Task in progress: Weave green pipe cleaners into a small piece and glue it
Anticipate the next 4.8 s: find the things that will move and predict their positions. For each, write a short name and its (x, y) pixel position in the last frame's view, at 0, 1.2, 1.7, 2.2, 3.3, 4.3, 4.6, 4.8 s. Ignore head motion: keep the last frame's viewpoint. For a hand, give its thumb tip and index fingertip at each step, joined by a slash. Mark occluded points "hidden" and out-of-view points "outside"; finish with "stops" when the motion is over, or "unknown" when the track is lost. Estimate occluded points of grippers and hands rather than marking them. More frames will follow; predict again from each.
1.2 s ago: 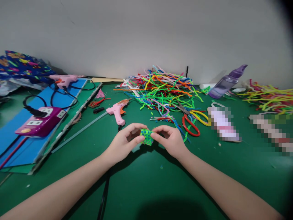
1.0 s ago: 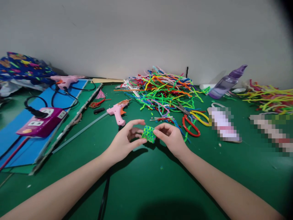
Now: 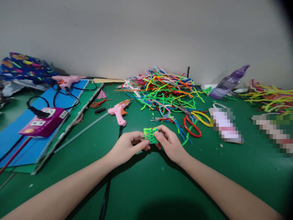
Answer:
green woven pipe cleaner square: (151, 136) (150, 149) (151, 146) (150, 146) (149, 148) (148, 136) (148, 132) (149, 131)
left hand: (150, 142)/(151, 143) (151, 152)/(145, 165) (152, 154)/(146, 165) (151, 153)/(144, 162) (148, 149)/(143, 155) (146, 140)/(148, 141) (148, 138)/(146, 137) (146, 137)/(146, 135)
right hand: (155, 133)/(156, 137) (150, 147)/(164, 155) (153, 143)/(163, 151) (152, 145)/(162, 153) (150, 149)/(158, 155) (153, 139)/(154, 146) (151, 139)/(153, 139) (150, 138)/(152, 138)

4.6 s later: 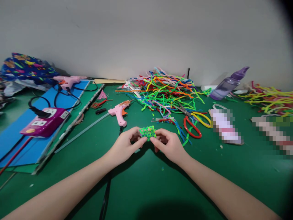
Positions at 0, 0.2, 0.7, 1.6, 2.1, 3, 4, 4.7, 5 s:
green woven pipe cleaner square: (148, 133) (149, 131) (148, 133) (151, 138) (149, 139) (148, 136) (147, 138) stops
left hand: (148, 139)/(146, 138) (146, 137)/(146, 135) (148, 141)/(140, 145) (147, 140)/(143, 139) (143, 139)/(147, 135) (144, 138)/(147, 133) (145, 137)/(146, 134) (145, 138)/(147, 136) (145, 140)/(147, 137)
right hand: (151, 139)/(153, 140) (150, 139)/(152, 139) (150, 138)/(154, 142) (151, 142)/(151, 137) (150, 146)/(149, 137) (152, 144)/(149, 135) (153, 143)/(150, 134) (152, 144)/(150, 137) (153, 145)/(151, 139)

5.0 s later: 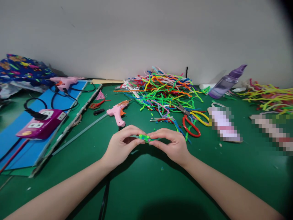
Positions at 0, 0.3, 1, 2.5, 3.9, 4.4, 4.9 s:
left hand: (143, 140)/(146, 136) (143, 141)/(146, 138) (143, 141)/(145, 137) (143, 139)/(145, 139) (147, 140)/(145, 138) (144, 134)/(143, 126) (145, 142)/(148, 136)
right hand: (151, 144)/(149, 139) (151, 144)/(149, 141) (153, 145)/(149, 140) (150, 146)/(146, 142) (151, 140)/(148, 141) (150, 142)/(146, 130) (149, 144)/(149, 136)

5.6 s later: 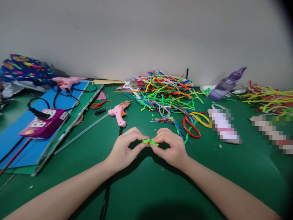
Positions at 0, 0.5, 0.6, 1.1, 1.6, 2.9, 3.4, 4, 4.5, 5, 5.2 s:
green woven pipe cleaner square: (150, 142) (150, 143) (149, 141) (147, 142) (144, 138) (147, 138) (147, 139) (147, 140) stops
left hand: (146, 143)/(149, 141) (146, 144)/(149, 140) (145, 143)/(148, 141) (144, 140)/(146, 140) (143, 134)/(144, 133) (145, 141)/(145, 137) (143, 141)/(146, 138) (143, 140)/(147, 138) (145, 141)/(147, 138) (147, 143)/(148, 139) (147, 143)/(148, 141)
right hand: (152, 145)/(153, 145) (151, 147)/(151, 143) (152, 146)/(151, 143) (152, 145)/(151, 144) (149, 152)/(148, 134) (154, 142)/(151, 137) (154, 144)/(150, 138) (153, 144)/(150, 140) (154, 144)/(150, 140) (150, 143)/(147, 141) (151, 143)/(148, 143)

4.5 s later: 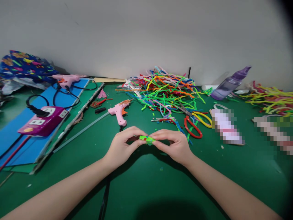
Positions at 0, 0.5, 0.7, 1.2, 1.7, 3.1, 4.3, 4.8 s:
green woven pipe cleaner square: (147, 139) (146, 141) (146, 140) (149, 139) (146, 136) (148, 133) (145, 140) (145, 140)
left hand: (145, 140)/(147, 138) (148, 143)/(149, 139) (148, 143)/(149, 140) (148, 140)/(147, 137) (145, 135)/(143, 132) (148, 139)/(146, 136) (149, 145)/(151, 142) (150, 145)/(150, 142)
right hand: (155, 144)/(151, 140) (151, 143)/(148, 141) (151, 143)/(148, 142) (156, 135)/(152, 135) (151, 141)/(150, 137) (153, 140)/(154, 143) (154, 143)/(151, 140) (153, 143)/(151, 139)

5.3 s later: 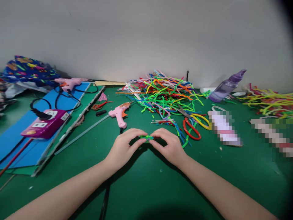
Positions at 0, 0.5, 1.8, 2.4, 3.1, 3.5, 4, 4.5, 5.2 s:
green woven pipe cleaner square: (146, 138) (147, 140) (147, 145) (147, 142) (148, 136) (147, 140) (145, 143) (147, 141) (148, 137)
left hand: (145, 140)/(148, 136) (147, 142)/(148, 138) (147, 143)/(149, 141) (148, 146)/(148, 130) (147, 142)/(145, 132) (146, 143)/(146, 141) (147, 144)/(148, 143) (148, 145)/(149, 135) (146, 145)/(147, 131)
right hand: (152, 142)/(150, 139) (152, 142)/(151, 143) (151, 144)/(151, 146) (152, 139)/(152, 139) (150, 144)/(149, 137) (151, 143)/(148, 139) (151, 144)/(149, 146) (153, 140)/(150, 138) (150, 147)/(149, 129)

